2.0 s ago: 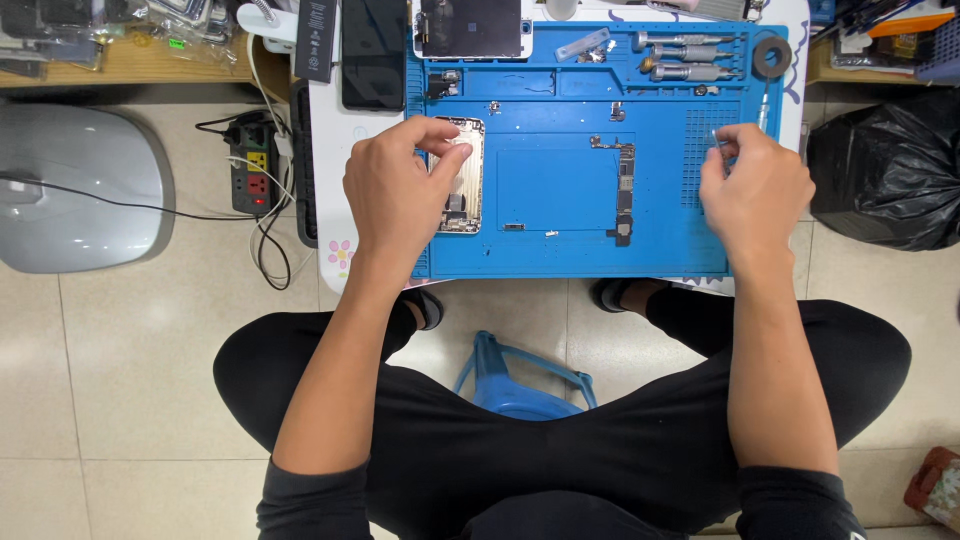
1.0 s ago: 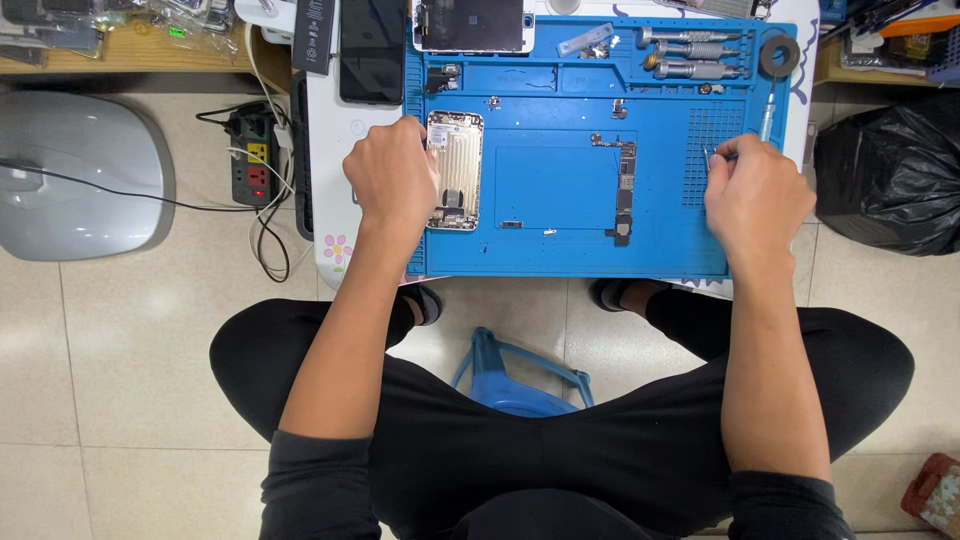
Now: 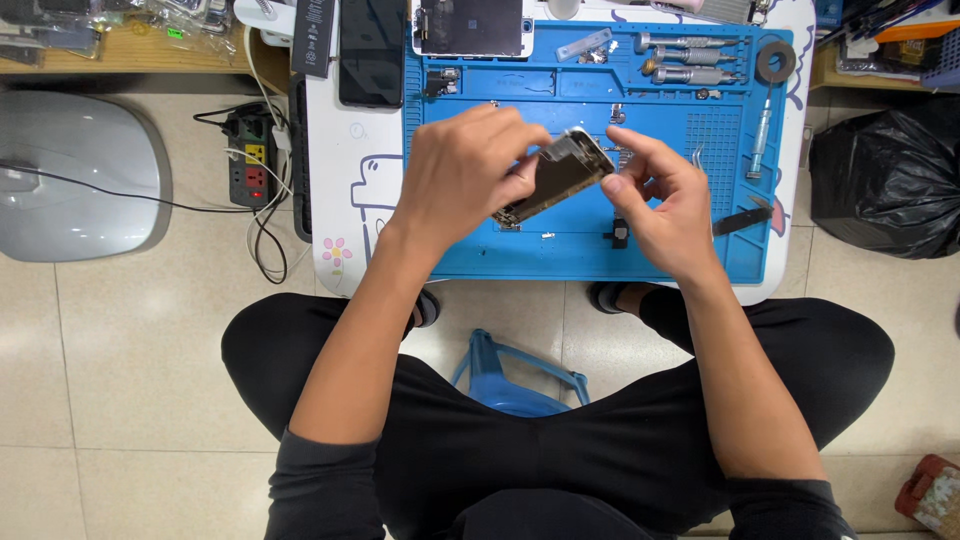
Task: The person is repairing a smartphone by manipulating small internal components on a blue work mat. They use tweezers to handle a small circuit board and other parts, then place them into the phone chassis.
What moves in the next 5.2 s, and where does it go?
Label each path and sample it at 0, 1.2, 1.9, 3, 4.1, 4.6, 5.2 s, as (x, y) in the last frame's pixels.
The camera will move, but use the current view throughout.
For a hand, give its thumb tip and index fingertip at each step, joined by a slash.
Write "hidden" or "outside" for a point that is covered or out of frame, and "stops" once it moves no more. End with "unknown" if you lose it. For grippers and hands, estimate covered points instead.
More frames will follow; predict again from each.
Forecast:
light blue precision screwdriver: (761, 137) (766, 124) (791, 128) hidden (594, 161) stops
left hand: (534, 150)/(543, 144) (537, 172)/(540, 174) (551, 178)/(548, 171) (543, 186)/(545, 177) (544, 184)/(537, 184) stops
right hand: (606, 176)/(612, 129) (762, 137)/(773, 132) (795, 134)/(798, 132) (678, 137)/(688, 118) (589, 163)/(585, 158) (582, 165)/(581, 156) (580, 165)/(578, 152)

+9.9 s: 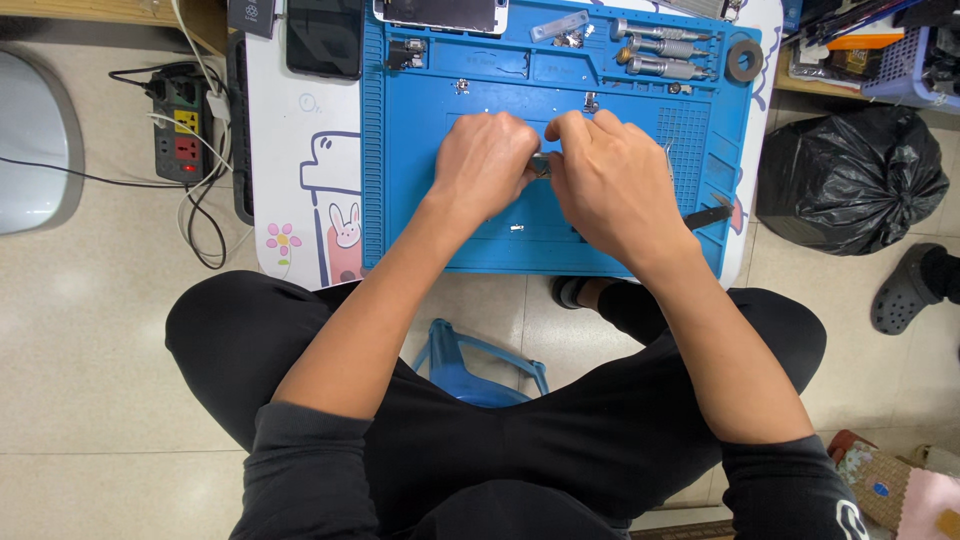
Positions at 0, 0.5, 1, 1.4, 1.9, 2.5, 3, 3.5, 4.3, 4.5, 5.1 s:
light blue precision screwdriver: hidden hidden (561, 155) (565, 154) (570, 153) hidden hidden hidden hidden hidden (619, 135)
left hand: (515, 171)/(510, 169) (514, 171)/(510, 166) (516, 172)/(511, 165) (515, 173)/(511, 162) (512, 171)/(514, 157) (504, 168)/(511, 156) (498, 163)/(505, 161) stops
right hand: (556, 148)/(559, 144) (558, 151)/(559, 146) (562, 154)/(568, 153) (557, 143)/(561, 137) (573, 150)/(567, 136) (563, 156)/(551, 138) (563, 153)/(554, 139) (558, 152)/(551, 144) (555, 157)/(569, 152) (556, 157)/(565, 140) (614, 130)/(609, 124)

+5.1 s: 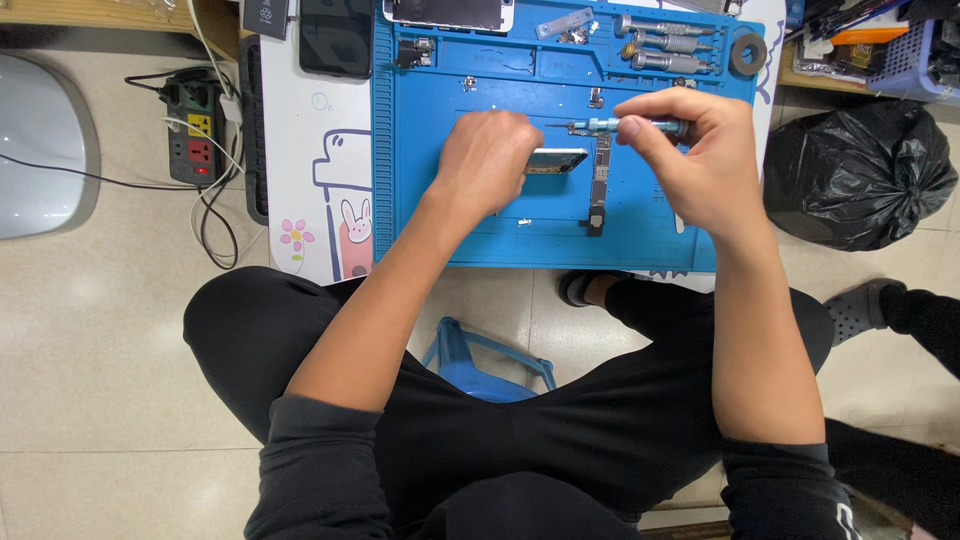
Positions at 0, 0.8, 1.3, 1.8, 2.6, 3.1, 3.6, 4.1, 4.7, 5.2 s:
light blue precision screwdriver: (624, 126) (615, 53) hidden hidden (640, 32) (753, 81) (748, 86) (732, 112) stops
curved metal tweezers: (679, 220) (679, 220) (679, 220) (679, 220) (679, 220) (679, 220) (679, 220) (685, 176) (671, 99) (541, 186)
right hand: (620, 121)/(614, 115) (609, 61)/(609, 63) (605, 65)/(591, 55) (621, 72)/(586, 52) (640, 48)/(641, 26) (741, 90)/(751, 81) (732, 88)/(747, 80) (665, 175)/(685, 178) (674, 132)/(657, 132) (540, 201)/(542, 197)

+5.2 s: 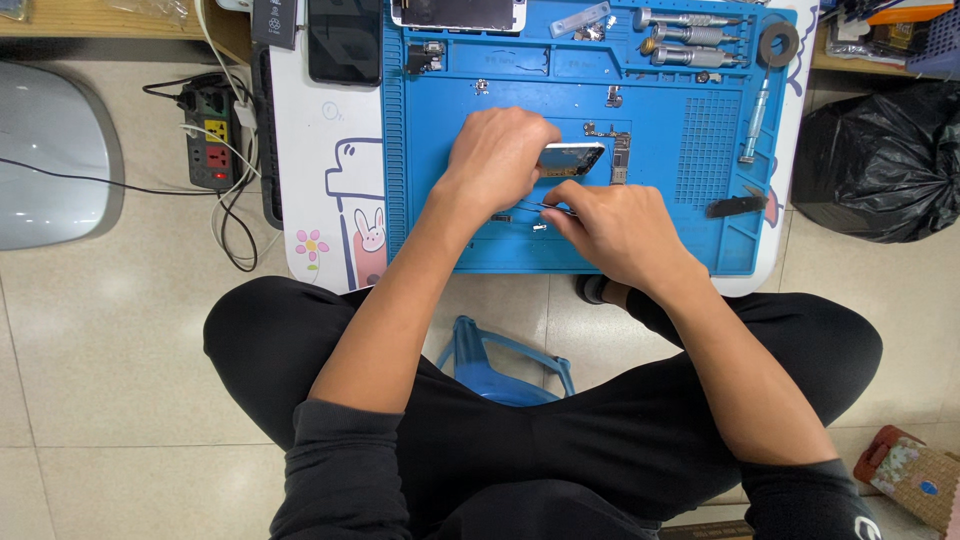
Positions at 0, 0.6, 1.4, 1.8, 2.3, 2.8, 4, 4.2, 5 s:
phone chassis: (562, 159) (565, 160) (564, 161) (564, 160) (566, 160) (567, 168) (565, 179) stops
curved metal tweezers: (552, 207) (540, 206) (534, 210) (532, 207) (617, 174) (609, 143) (595, 150) stops
left hand: (533, 166)/(538, 155) (533, 165)/(535, 154) (533, 169)/(534, 155) (534, 169)/(533, 156) (530, 165)/(538, 155) (529, 170)/(543, 164) (528, 189)/(542, 161) stops
right hand: (554, 208)/(556, 204) (543, 205)/(548, 206) (542, 210)/(547, 208) (544, 203)/(550, 209) (634, 167)/(624, 184) (621, 136)/(611, 155) (613, 143)/(602, 152) stops

